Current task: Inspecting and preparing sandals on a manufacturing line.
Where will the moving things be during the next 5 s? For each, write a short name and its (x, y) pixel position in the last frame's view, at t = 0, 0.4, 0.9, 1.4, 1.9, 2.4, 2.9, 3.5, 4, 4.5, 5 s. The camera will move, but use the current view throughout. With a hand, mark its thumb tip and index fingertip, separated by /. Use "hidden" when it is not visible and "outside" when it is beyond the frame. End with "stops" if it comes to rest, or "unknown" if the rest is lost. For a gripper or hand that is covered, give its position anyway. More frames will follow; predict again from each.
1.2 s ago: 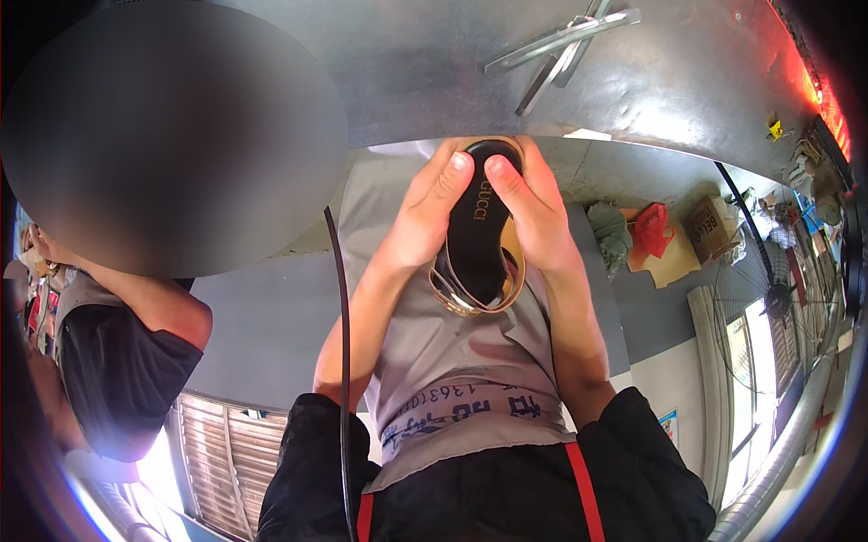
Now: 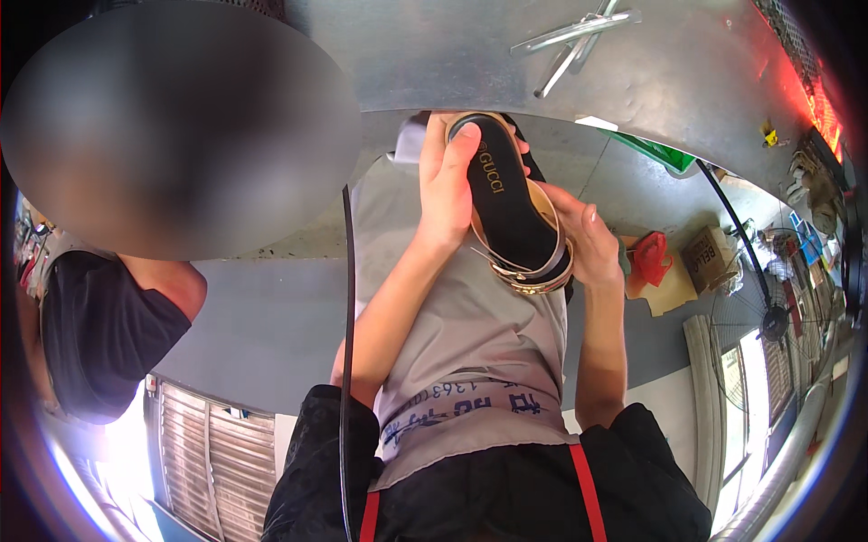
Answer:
black and tan Gucci sandal: (507, 206) (550, 210) (548, 208) (559, 218) (500, 230) (468, 287) (469, 279) (463, 263) (482, 283) (485, 288) (450, 295)
left hand: (466, 125)/(487, 117) (488, 126)/(494, 129) (495, 134)/(500, 120) (494, 137)/(497, 143) (433, 133)/(459, 123) (361, 224)/(382, 228) (337, 206)/(338, 197) (333, 201)/(335, 185) (315, 213)/(325, 188) (159, 82)/(140, 146) (305, 44)/(302, 66)
right hand: (590, 205)/(525, 185) (634, 225)/(588, 218) (640, 217)/(596, 220) (654, 222)/(608, 224) (604, 237)/(554, 234) (591, 245)/(542, 276) (611, 244)/(553, 268) (614, 216)/(566, 250) (595, 270)/(559, 254) (578, 254)/(548, 248) (548, 260)/(522, 255)

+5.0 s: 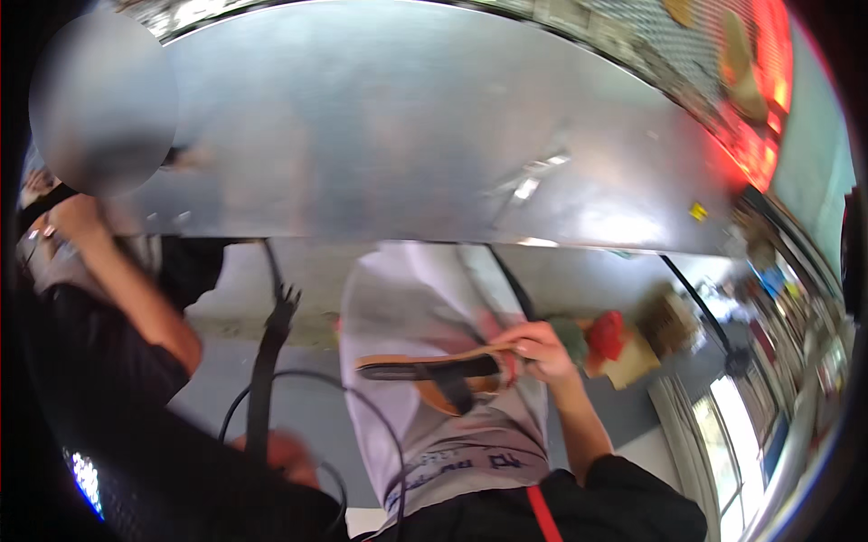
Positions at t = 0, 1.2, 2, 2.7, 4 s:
black mesh waist bag: (102, 454) (156, 506) (158, 496) (157, 493) (231, 213)
left hand: (426, 208)/(410, 213) (401, 282)/(388, 249) (370, 299)/(359, 252) (346, 299)/(338, 238) (180, 310)/(174, 224)

